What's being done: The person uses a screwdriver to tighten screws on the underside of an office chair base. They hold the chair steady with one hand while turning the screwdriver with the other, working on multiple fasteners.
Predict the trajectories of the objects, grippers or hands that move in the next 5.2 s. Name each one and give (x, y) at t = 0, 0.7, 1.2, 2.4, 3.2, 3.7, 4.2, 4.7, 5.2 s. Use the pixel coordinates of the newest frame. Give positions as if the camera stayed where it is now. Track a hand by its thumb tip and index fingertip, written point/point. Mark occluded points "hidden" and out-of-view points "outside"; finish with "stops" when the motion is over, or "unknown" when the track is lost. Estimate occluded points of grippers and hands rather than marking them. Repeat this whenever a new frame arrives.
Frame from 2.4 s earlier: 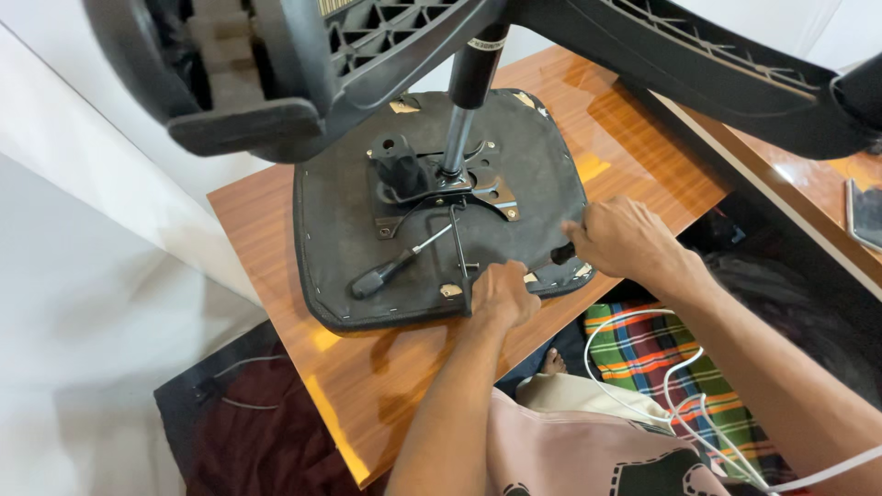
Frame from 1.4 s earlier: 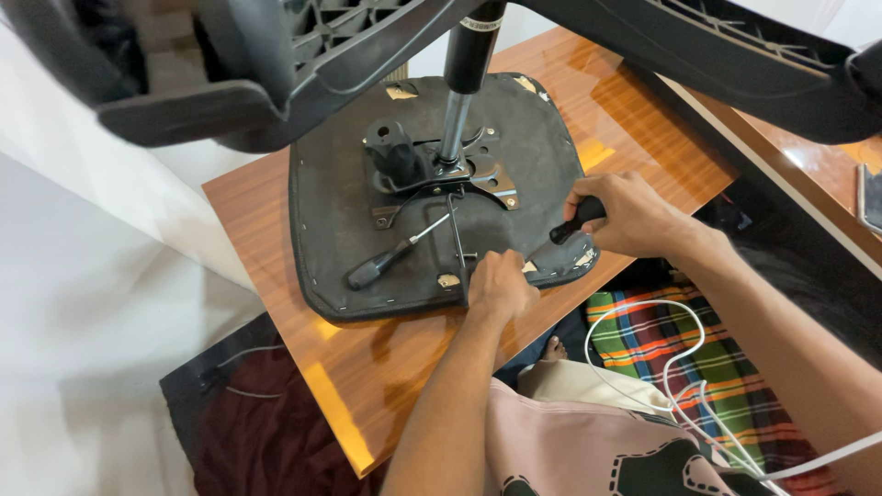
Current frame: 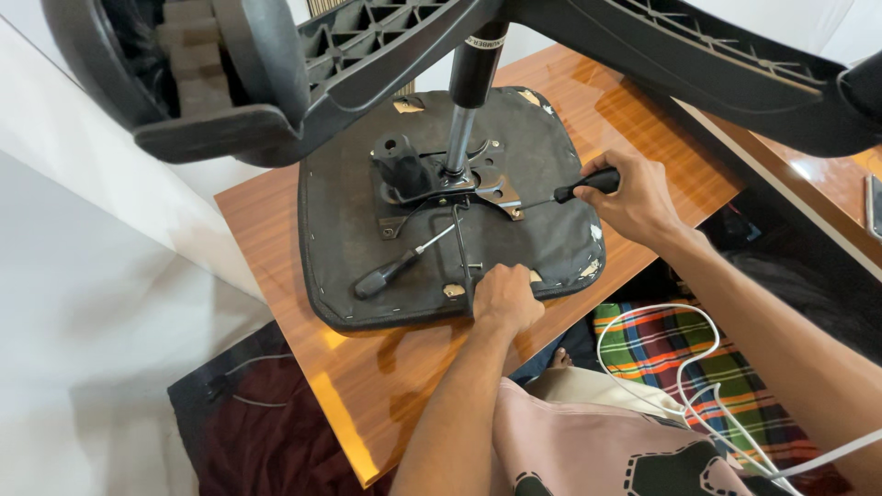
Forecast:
black-handled screwdriver: (568, 193) (556, 184) (543, 179) (558, 172) (545, 170) stops
left hand: (527, 304)/(526, 291) (536, 308)/(528, 293) (534, 304)/(530, 291) (538, 272)/(527, 222) (533, 269)/(520, 243) (527, 270)/(514, 219) (544, 258)/(508, 218) (532, 267)/(506, 216) (525, 264)/(508, 213)
right hand: (579, 194)/(589, 177) (557, 166)/(597, 168) (553, 175)/(542, 153) (556, 168)/(574, 140) (553, 164)/(556, 137) (545, 163)/(563, 127) stops

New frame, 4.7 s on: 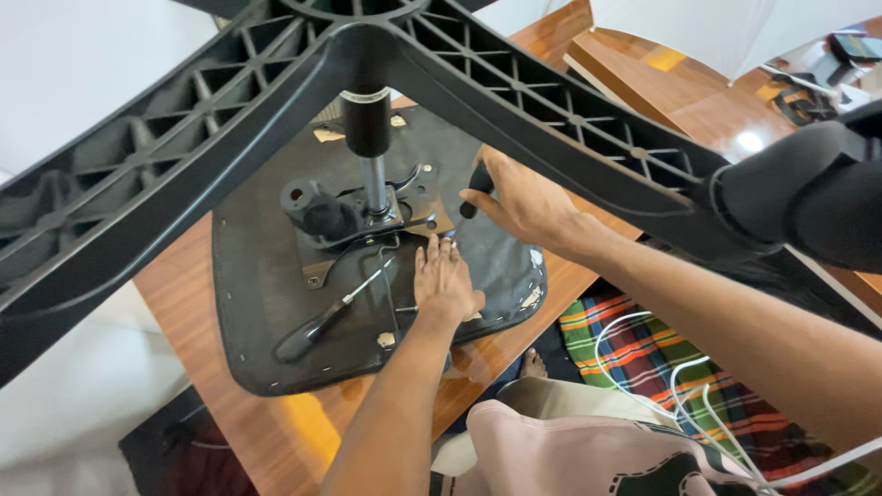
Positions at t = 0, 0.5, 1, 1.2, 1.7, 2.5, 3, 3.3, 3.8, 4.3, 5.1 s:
left hand: (475, 297)/(447, 244) (468, 294)/(448, 241) (456, 293)/(452, 241) (455, 290)/(453, 242) (446, 276)/(456, 230) (450, 276)/(456, 227) (448, 275)/(457, 228) (446, 266)/(454, 228) (446, 269)/(455, 225) (446, 270)/(457, 230) (455, 300)/(457, 228)
right hand: (466, 196)/(485, 169) (469, 195)/(487, 166) (467, 188)/(489, 166) (471, 185)/(495, 163) (490, 207)/(505, 177) (467, 199)/(474, 167) (463, 187)/(479, 157) (474, 195)/(479, 155) stops

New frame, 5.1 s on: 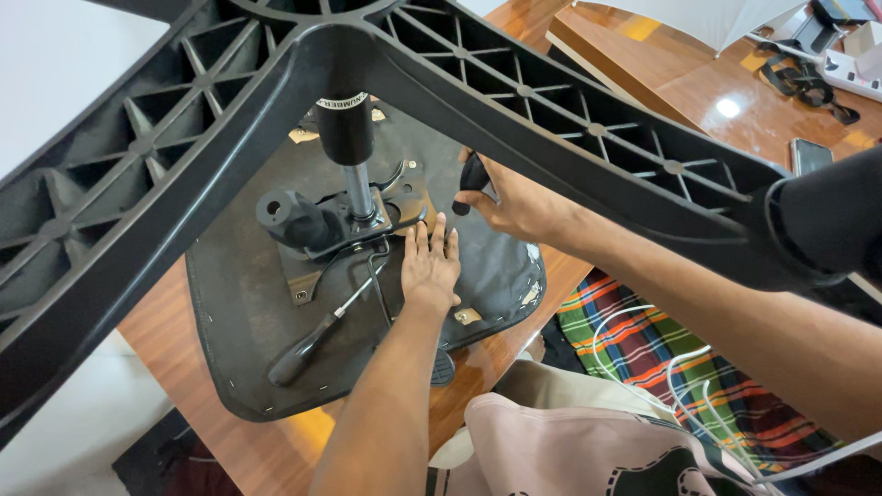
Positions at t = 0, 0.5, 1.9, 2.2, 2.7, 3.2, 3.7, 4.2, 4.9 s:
left hand: (454, 303)/(451, 228) (451, 301)/(446, 228) (451, 299)/(449, 222) (452, 300)/(449, 223) (453, 301)/(450, 224) (454, 301)/(452, 226) (447, 289)/(452, 226) (446, 280)/(453, 226) (452, 276)/(456, 236)
right hand: (461, 203)/(471, 158) (453, 199)/(462, 155) (459, 193)/(471, 152) (458, 190)/(471, 152) (459, 174)/(481, 166) (461, 191)/(472, 176) (450, 201)/(454, 178) (468, 213)/(457, 200) (489, 206)/(469, 173)

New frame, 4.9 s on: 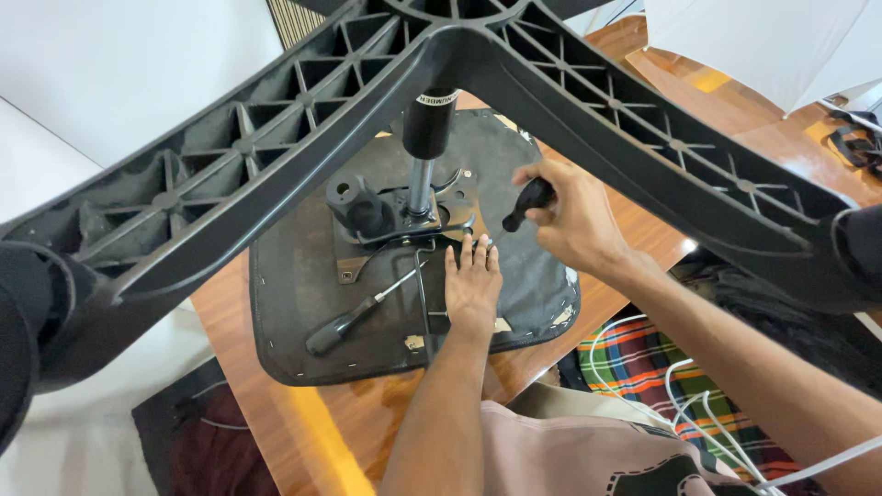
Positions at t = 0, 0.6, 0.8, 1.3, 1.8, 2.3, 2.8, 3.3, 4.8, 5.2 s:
left hand: (482, 282)/(491, 244) (482, 279)/(489, 246) (482, 280)/(490, 246) (484, 280)/(491, 246) (482, 286)/(491, 247) (483, 285)/(490, 245) (487, 280)/(492, 247) (484, 283)/(493, 247) (498, 314)/(491, 264) (494, 282)/(489, 257)
right hand: (537, 216)/(523, 183) (534, 200)/(529, 182) (535, 204)/(531, 176) (542, 199)/(532, 175) (548, 197)/(540, 172) (549, 198)/(541, 173) (539, 204)/(532, 178) (543, 205)/(533, 177) (547, 200)/(532, 173) (538, 202)/(534, 183)

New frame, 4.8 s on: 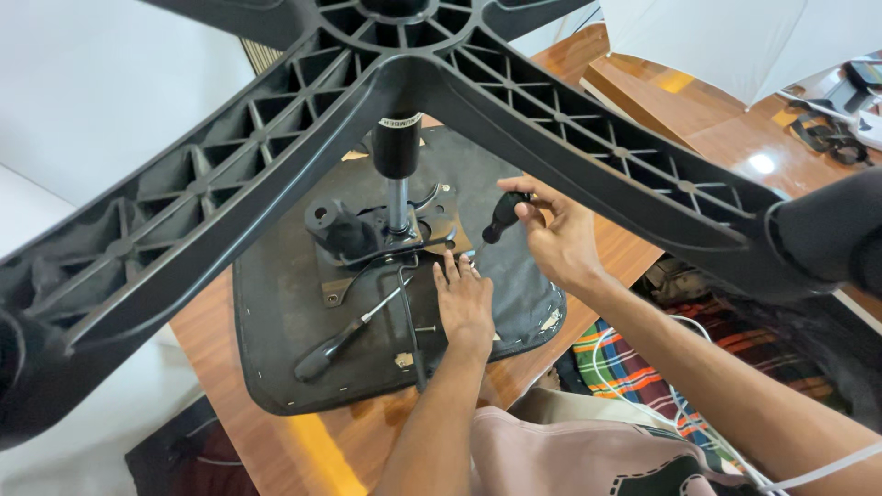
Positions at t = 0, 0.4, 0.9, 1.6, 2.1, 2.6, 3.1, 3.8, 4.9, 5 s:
left hand: (483, 323)/(474, 274) (478, 291)/(472, 266) (472, 292)/(467, 262) (473, 289)/(469, 262) (467, 295)/(470, 255) (469, 293)/(471, 254) (474, 289)/(473, 260) (490, 306)/(490, 284) (503, 295)/(499, 281) (486, 314)/(484, 281)
right hand: (520, 209)/(504, 184) (512, 212)/(507, 194) (517, 215)/(514, 194) (514, 212)/(507, 186) (508, 210)/(500, 186) (508, 209)/(502, 185) (508, 215)/(498, 184) (519, 224)/(489, 199) (518, 210)/(499, 179) (512, 205)/(496, 177)

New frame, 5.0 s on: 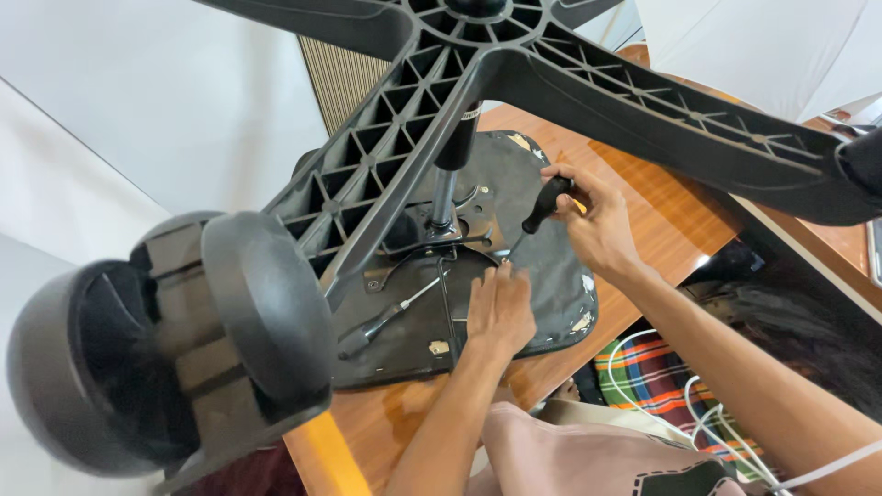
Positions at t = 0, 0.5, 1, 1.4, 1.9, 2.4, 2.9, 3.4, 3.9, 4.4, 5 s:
left hand: (525, 303)/(522, 273) (517, 325)/(502, 267) (513, 326)/(500, 262) (510, 323)/(499, 259) (500, 292)/(501, 258) (511, 325)/(503, 257) (506, 316)/(515, 250) (504, 308)/(524, 242) (510, 323)/(501, 255) stops
right hand: (556, 198)/(542, 172) (561, 208)/(533, 178) (557, 212)/(532, 177) (534, 213)/(540, 177) (540, 217)/(529, 180) (547, 207)/(527, 181) (560, 213)/(529, 183) (564, 206)/(540, 171) (557, 203)/(539, 166) (547, 203)/(535, 167) (557, 201)/(539, 174)

